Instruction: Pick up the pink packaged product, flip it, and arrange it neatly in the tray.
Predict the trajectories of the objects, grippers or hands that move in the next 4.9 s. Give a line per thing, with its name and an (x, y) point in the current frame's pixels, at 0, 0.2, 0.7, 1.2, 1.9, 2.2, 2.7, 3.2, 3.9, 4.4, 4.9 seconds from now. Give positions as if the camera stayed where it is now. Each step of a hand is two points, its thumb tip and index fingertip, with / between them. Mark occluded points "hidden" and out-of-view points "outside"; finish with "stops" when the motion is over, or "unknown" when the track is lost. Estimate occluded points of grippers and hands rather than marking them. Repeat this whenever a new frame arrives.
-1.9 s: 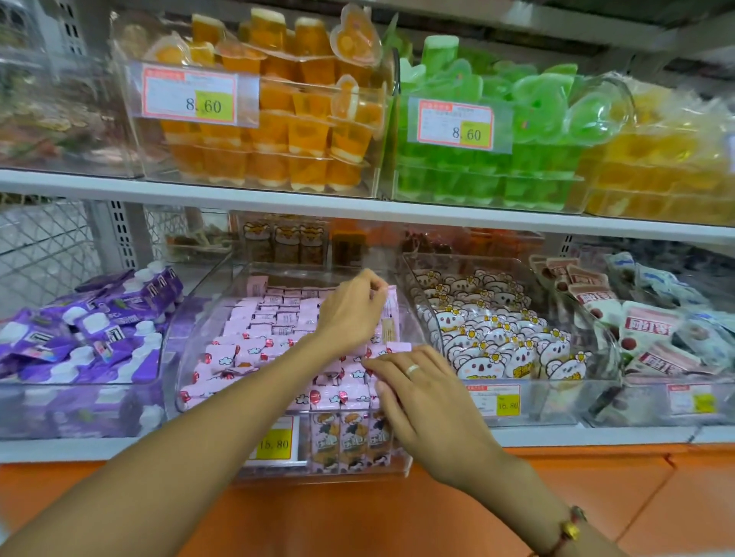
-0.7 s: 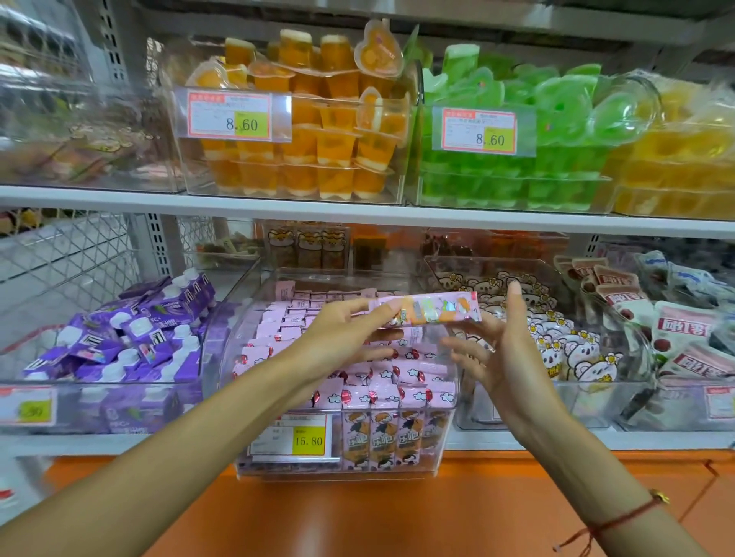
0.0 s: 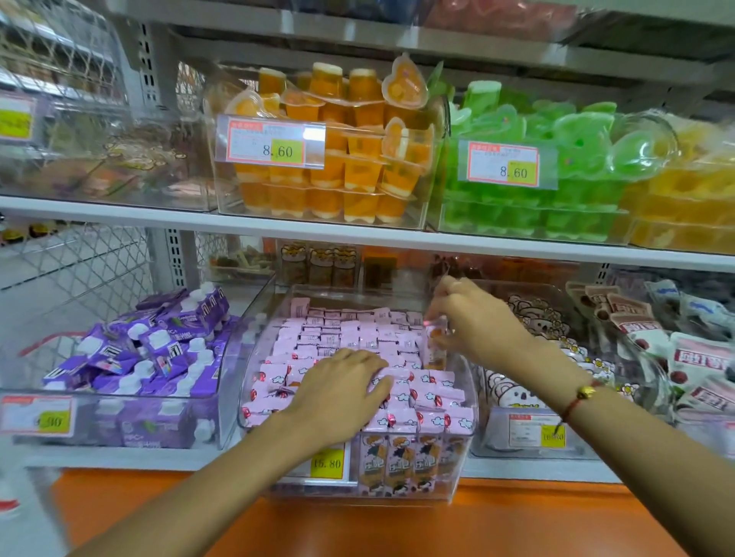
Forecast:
pink snack packet: hidden hidden hidden hidden (277, 332) (278, 334) (282, 311) (275, 293) (249, 314) (279, 317) (276, 332)
left hand: (392, 371)/(390, 354) (392, 370)/(391, 353) (430, 371)/(434, 372) (282, 337)/(291, 303) (260, 367)/(263, 340) (263, 354)/(265, 337) (261, 335)/(256, 317) (266, 312)/(272, 297) (260, 315)/(251, 291) (259, 351)/(263, 340) (261, 341)/(267, 320)
right hand: (426, 331)/(423, 311) (419, 353)/(429, 353) (465, 383)/(459, 369) (422, 345)/(411, 327) (290, 337)/(293, 342) (279, 351)/(286, 345) (299, 281)/(302, 286) (337, 265)/(324, 283) (266, 335)/(258, 307) (285, 326)/(295, 293) (311, 334)/(303, 319)

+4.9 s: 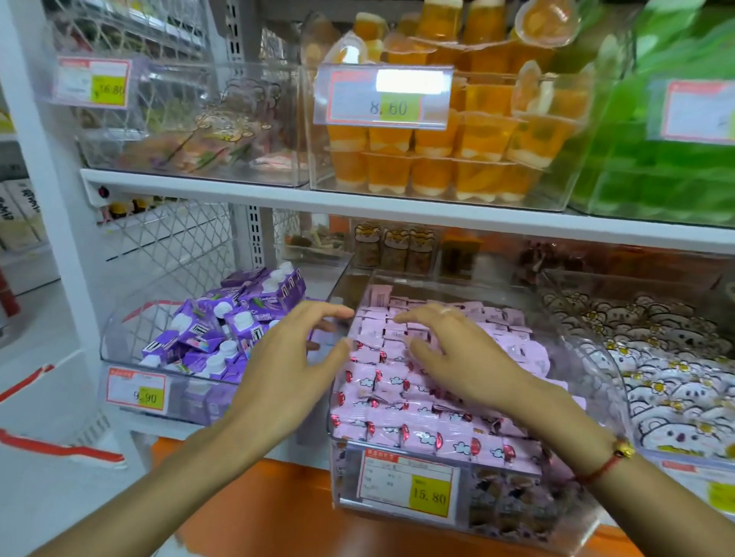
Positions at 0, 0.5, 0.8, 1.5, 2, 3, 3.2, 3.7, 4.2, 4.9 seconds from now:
pink snack packet: hidden hidden (396, 331) (408, 300) (410, 313) (411, 314) (395, 339) hidden hidden hidden
left hand: (352, 338)/(360, 315) (402, 339)/(404, 328) (403, 312)/(402, 318) (357, 264)/(364, 268) (394, 295)/(396, 277) (355, 345)/(354, 320) (354, 346)/(354, 329) (351, 337)/(351, 304) (418, 351)/(416, 339) (427, 311)/(420, 305)
right hand: (403, 332)/(392, 312) (422, 358)/(413, 335) (421, 358)/(414, 336) (403, 332)/(413, 276) (439, 282)/(407, 305) (406, 311)/(416, 287) (382, 340)/(384, 328) (428, 368)/(417, 346) (443, 354)/(431, 340) (445, 352)/(435, 341)

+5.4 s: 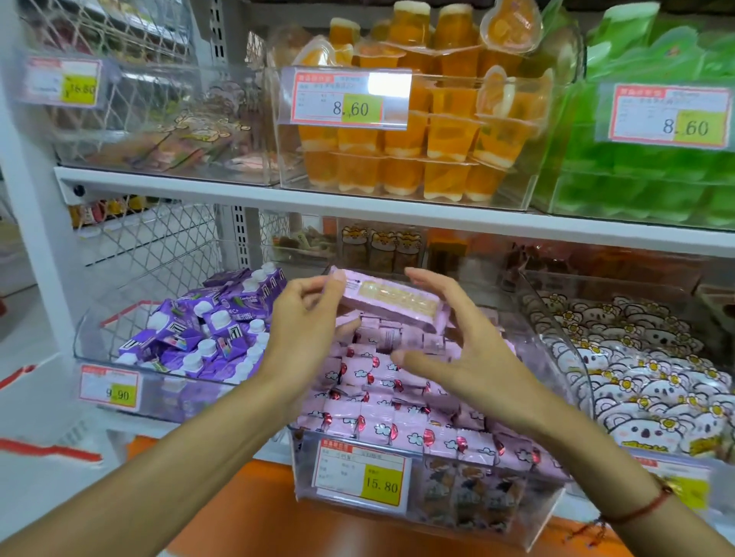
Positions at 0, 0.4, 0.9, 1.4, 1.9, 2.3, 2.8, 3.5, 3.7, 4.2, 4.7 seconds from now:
pink snack packet: (390, 299) (415, 313) (430, 298) (421, 319) (395, 332) hidden hidden hidden hidden hidden hidden
pink snack packet: hidden hidden hidden hidden hidden hidden (420, 335) (445, 294) (426, 297) (426, 299) (457, 287)
left hand: (342, 269)/(343, 277) (400, 320)/(398, 292) (391, 316)/(394, 284) (360, 331)/(367, 330) (367, 313)/(399, 294) (401, 331)/(405, 327) (416, 370)/(424, 346) (411, 332)/(407, 285) (416, 326)/(421, 288) (396, 289)/(406, 319) (404, 297)/(408, 280)
right hand: (392, 347)/(401, 271) (438, 279)/(420, 301) (447, 289)/(451, 282) (419, 316)/(438, 301) (415, 335)/(398, 316) (423, 336)/(419, 332) (411, 349)/(412, 350) (494, 268)/(483, 275) (471, 276)/(452, 294) (435, 301)/(435, 285) (447, 300)/(454, 286)

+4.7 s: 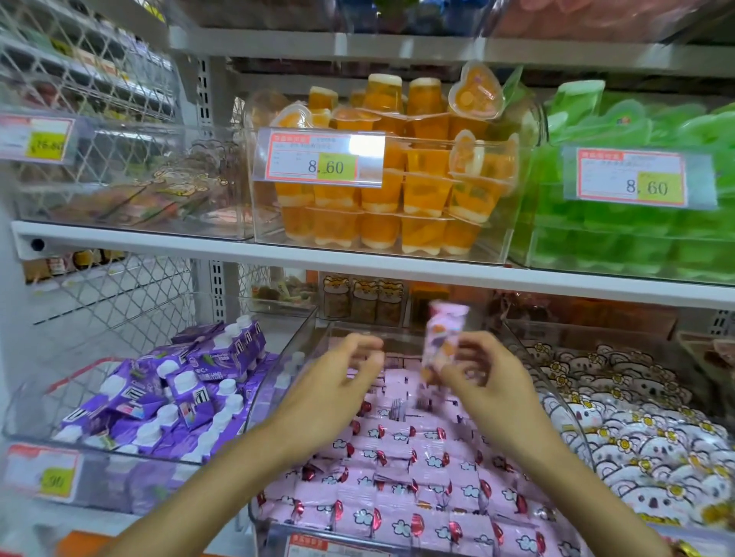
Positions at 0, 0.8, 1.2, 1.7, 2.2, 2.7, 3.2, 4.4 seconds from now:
pink snack packet: (440, 342) (397, 384) hidden hidden hidden hidden hidden hidden
pink snack packet: hidden hidden hidden (421, 399) (424, 376) (411, 356) (414, 360) (407, 410)
left hand: (385, 354)/(389, 335) (356, 385)/(383, 359) (380, 411)/(395, 404) (407, 420)/(415, 443) (401, 424)/(419, 416) (400, 376)/(403, 341) (377, 335)/(394, 362) (388, 400)/(398, 386)
right hand: (430, 356)/(437, 340) (392, 396)/(380, 376) (450, 393)/(423, 380) (419, 423)/(416, 410) (442, 336)/(430, 335) (459, 335)/(441, 345) (425, 342)/(415, 353) (414, 408)/(411, 421)

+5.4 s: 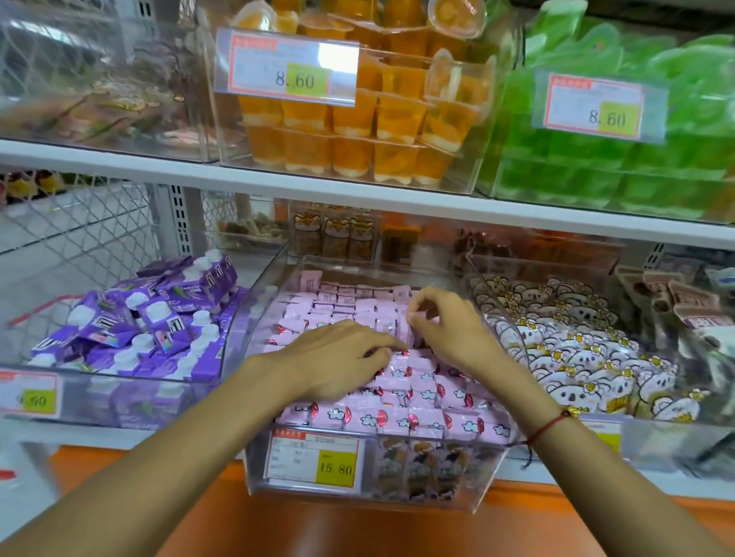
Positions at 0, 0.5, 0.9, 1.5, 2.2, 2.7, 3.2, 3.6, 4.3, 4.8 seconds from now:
pink snack packet: (410, 324) (422, 280) (392, 288) (414, 279) (421, 315) (429, 320) hidden hidden hidden hidden
pink snack packet: hidden hidden hidden hidden hidden hidden (430, 326) (441, 307) (431, 281) (417, 301)
left hand: (391, 342)/(409, 341) (384, 315)/(389, 265) (373, 281)/(385, 281) (362, 283)/(373, 291) (380, 340)/(390, 331) (421, 344)/(424, 319) (429, 362)/(435, 337) (426, 362)/(433, 340) (410, 294)/(416, 270) (413, 267)/(425, 301)
right hand: (412, 313)/(406, 319) (463, 250)/(459, 250) (442, 249)/(437, 254) (408, 287)/(418, 266) (425, 315)/(425, 293) (438, 301)/(424, 287) (423, 336)/(420, 326) (453, 263)/(452, 269) (484, 260)/(471, 272) (414, 295)/(406, 262)

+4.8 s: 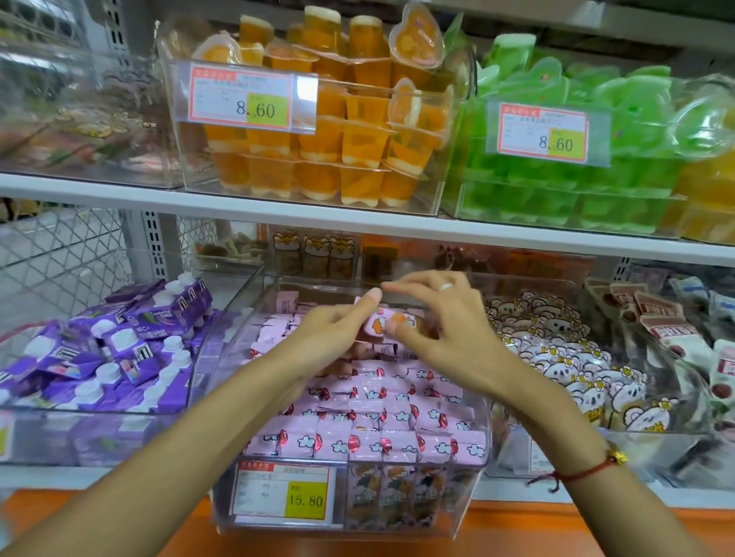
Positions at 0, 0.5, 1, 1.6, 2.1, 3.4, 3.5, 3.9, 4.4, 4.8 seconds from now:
pink snack packet: (388, 322) (430, 307) (413, 347) hidden hidden hidden hidden hidden hidden hidden
pink snack packet: hidden hidden hidden (427, 346) (431, 341) (396, 323) (406, 309) (443, 321) (434, 347) (430, 357)
left hand: (382, 288)/(397, 320) (377, 357)/(389, 346) (379, 356)/(390, 344) (395, 360)/(408, 351) (396, 360)/(408, 336) (392, 283)/(393, 327) (369, 274)/(383, 320) (389, 364)/(398, 348) stops
right hand: (385, 315)/(377, 283) (428, 300)/(450, 271) (412, 342)/(404, 326) (429, 323)/(419, 326) (435, 320)/(432, 331) (387, 332)/(386, 293) (396, 324)/(402, 294) (436, 316)/(447, 290) (426, 345)/(423, 329) (430, 345)/(411, 344)

